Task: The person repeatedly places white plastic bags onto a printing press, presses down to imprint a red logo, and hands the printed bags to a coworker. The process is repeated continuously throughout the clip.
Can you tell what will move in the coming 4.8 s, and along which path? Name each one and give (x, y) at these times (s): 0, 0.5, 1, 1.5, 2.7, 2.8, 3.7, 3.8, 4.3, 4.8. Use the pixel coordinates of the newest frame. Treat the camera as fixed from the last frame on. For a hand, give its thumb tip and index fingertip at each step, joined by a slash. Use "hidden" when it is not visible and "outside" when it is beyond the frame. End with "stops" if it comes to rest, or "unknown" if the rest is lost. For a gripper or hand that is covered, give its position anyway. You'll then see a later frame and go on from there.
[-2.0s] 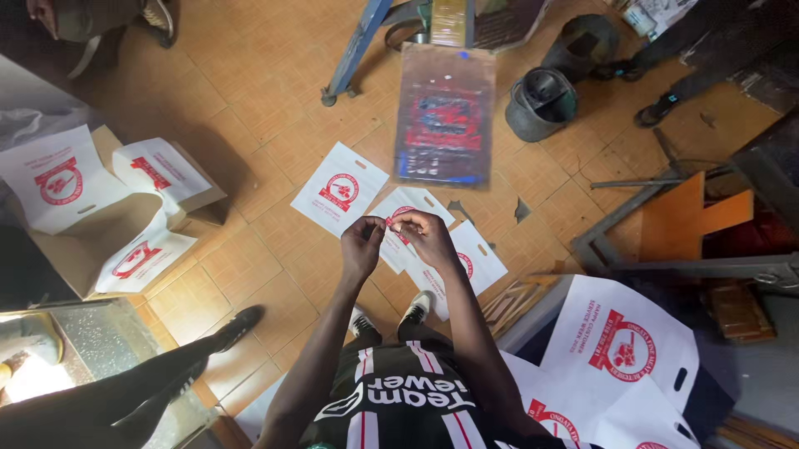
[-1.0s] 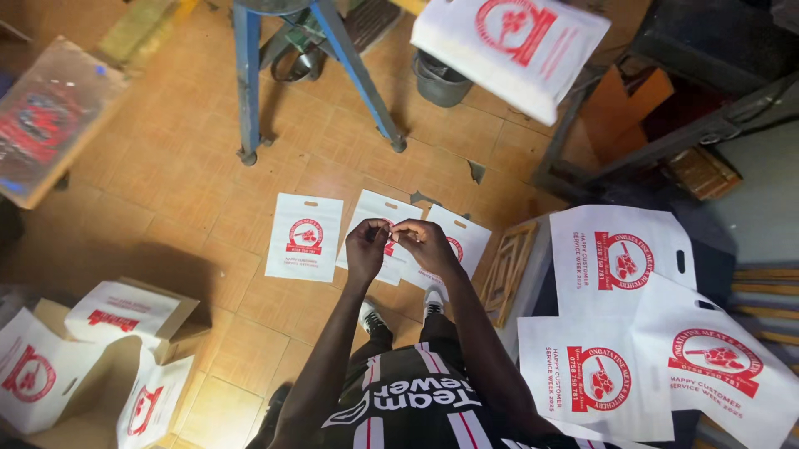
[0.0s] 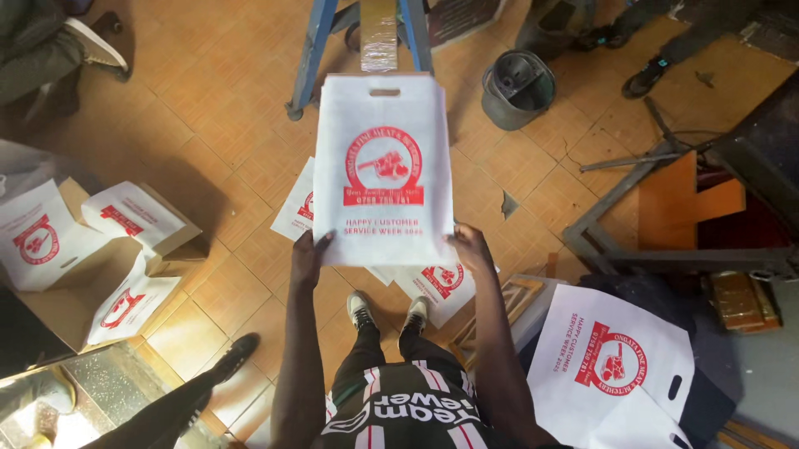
white bag with red logo: (382, 171) (372, 207) (370, 240) (375, 265) (309, 402) (230, 430) outside outside outside outside
left hand: (334, 231)/(329, 232) (325, 235)/(316, 225) (323, 248)/(316, 233) (327, 237)/(317, 225) (354, 286)/(372, 293) (321, 300)/(347, 303) outside outside outside (224, 331)/(223, 332)
right hand: (440, 237)/(448, 239) (432, 240)/(437, 234) (435, 230)/(440, 229) (439, 240)/(446, 238) (373, 319)/(373, 316) (333, 326)/(331, 324) (97, 404)/(82, 410) (76, 424)/(58, 432) (85, 379)/(67, 382) (258, 295)/(248, 291)

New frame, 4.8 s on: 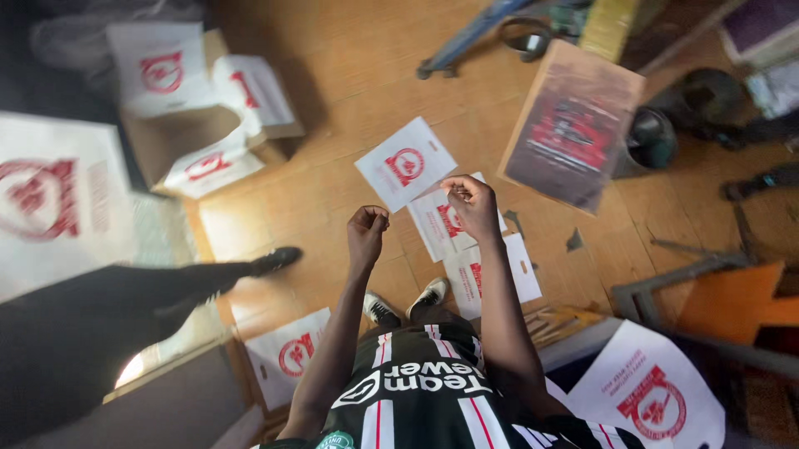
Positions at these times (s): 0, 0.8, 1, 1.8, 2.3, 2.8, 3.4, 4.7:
white bag with red logo: hidden hidden outside outside (618, 132) (590, 153) (569, 176) (565, 187)
left hand: (386, 212)/(385, 214) (522, 204)/(520, 205) (532, 200)/(530, 201) (549, 212)/(547, 205) (499, 169)/(490, 174) (477, 188)/(472, 182) (492, 180)/(478, 173) (488, 181)/(484, 175)
right hand: (448, 193)/(442, 184) (574, 207)/(573, 195) (574, 204)/(574, 194) (629, 241)/(630, 232) (602, 226)/(601, 224) (579, 221)/(580, 222) (571, 214)/(573, 215) (584, 209)/(582, 212)

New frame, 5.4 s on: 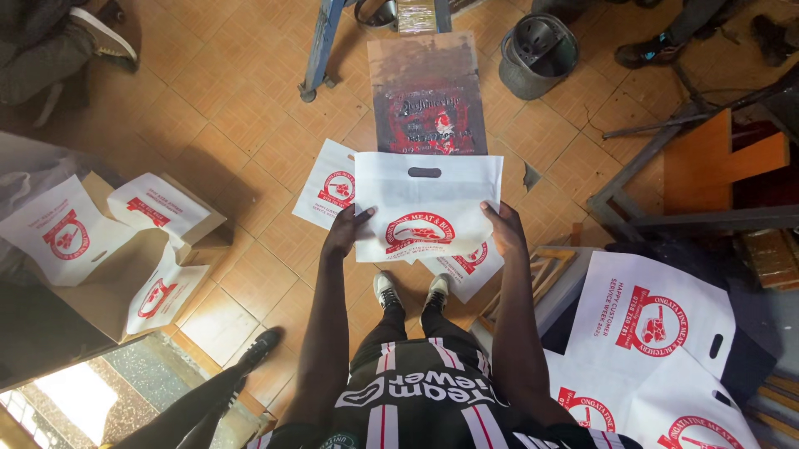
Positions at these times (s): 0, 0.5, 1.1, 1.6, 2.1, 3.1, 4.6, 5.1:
white bag with red logo: (424, 210) (433, 208) (439, 212) (446, 238) (339, 271) outside hidden hidden
ink-stained press platen with red and white marks: (427, 106) (427, 106) (427, 106) (427, 106) (427, 106) (427, 106) (427, 106) (432, 131)
left hand: (379, 208)/(376, 203) (386, 209)/(380, 197) (383, 218)/(384, 213) (388, 227)/(387, 222) (278, 280)/(276, 277) outside (345, 242)/(349, 255) (374, 207)/(370, 200)
right hand: (477, 202)/(479, 202) (488, 210)/(490, 212) (502, 204)/(501, 209) (499, 234)/(500, 231) (407, 223)/(407, 220) outside (426, 195)/(422, 197) (453, 183)/(449, 185)

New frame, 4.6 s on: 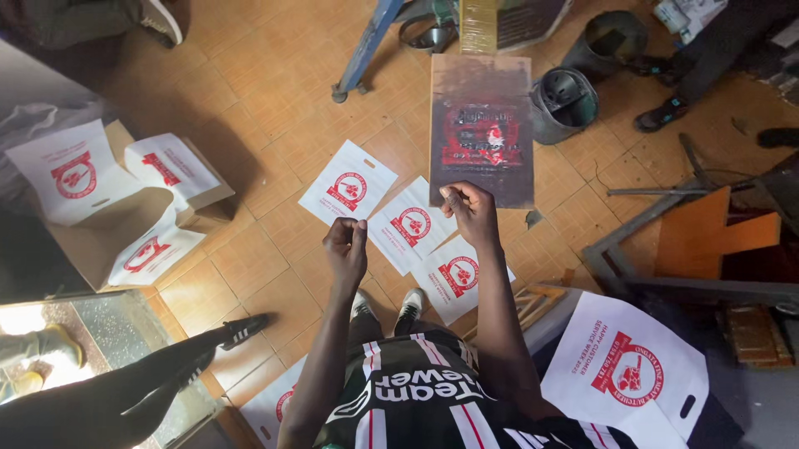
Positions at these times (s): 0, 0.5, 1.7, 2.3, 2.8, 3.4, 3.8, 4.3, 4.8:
left hand: (362, 219)/(362, 232) (393, 195)/(391, 189) (443, 212)/(438, 194) (425, 188)/(406, 161) (445, 188)/(422, 162) (452, 199)/(423, 171) (452, 186)/(420, 161) (450, 175)/(419, 154) (427, 167)/(434, 186)
right hand: (446, 191)/(440, 193) (471, 187)/(467, 189) (510, 194)/(509, 194) (499, 199)/(518, 190) (483, 179)/(519, 170) (481, 197)/(517, 186) (486, 182)/(522, 174) (493, 176)/(523, 171) (497, 189)/(521, 178)

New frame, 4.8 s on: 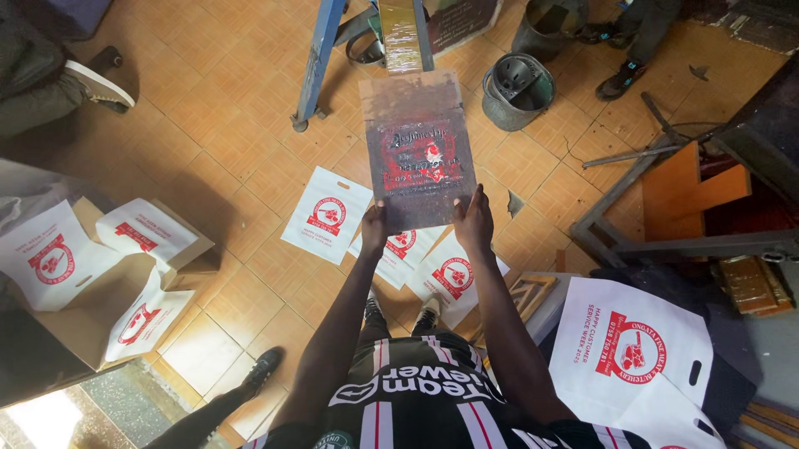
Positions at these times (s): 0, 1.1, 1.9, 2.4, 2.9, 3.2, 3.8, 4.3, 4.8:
ink-stained press platen with red and white marks: (418, 151) (163, 91) hidden hidden hidden hidden hidden hidden hidden
ink-stained press platen with red and green marks: hidden (630, 50) (410, 151) (382, 154) stops
left hand: (381, 196)/(393, 212) (415, 217)/(417, 213) (395, 204)/(362, 194) (356, 195)/(330, 189) (358, 199)/(333, 189) (352, 191)/(340, 190) (348, 193)/(341, 193) (364, 192)/(335, 167) (360, 194)/(332, 172)
right hand: (456, 202)/(479, 185) (413, 236)/(416, 242) (467, 189)/(489, 173) (421, 181)/(432, 183) (426, 178)/(441, 178) (425, 175)/(440, 172) (426, 180)/(439, 176) (418, 196)/(443, 187) (404, 200)/(437, 181)

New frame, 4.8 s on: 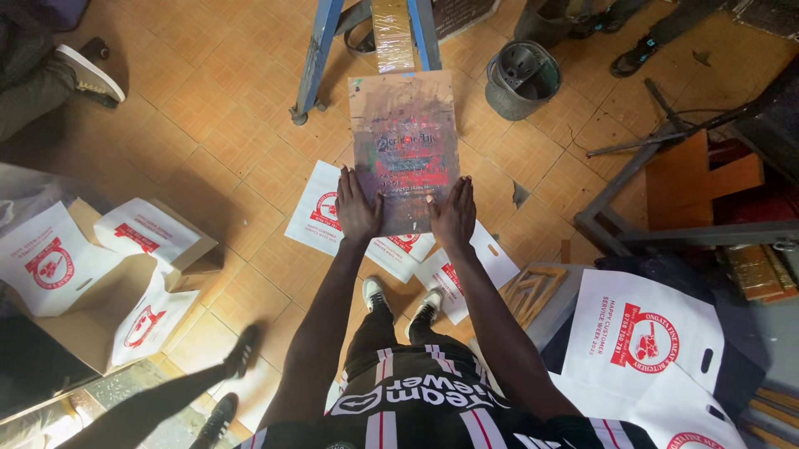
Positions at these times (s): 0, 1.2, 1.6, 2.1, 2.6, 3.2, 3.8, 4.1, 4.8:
ink-stained press platen with red and green marks: (404, 152) (408, 154) (412, 154) (409, 153) (407, 153) (403, 154) (401, 155) (396, 153) (370, 159)
left hand: (382, 193)/(352, 170) (383, 199)/(368, 176) (390, 211)/(373, 187) (388, 215)/(387, 196) (398, 212)/(375, 190) (388, 209)/(351, 188) (378, 211)/(349, 191) (375, 217)/(363, 197) (389, 227)/(390, 220)
right hand: (427, 198)/(461, 178) (421, 222)/(455, 203) (418, 208)/(447, 187) (420, 221)/(443, 199) (419, 197)/(440, 176) (418, 204)/(438, 182) (422, 204)/(442, 180) (414, 207)/(434, 185) (391, 222)/(407, 197)

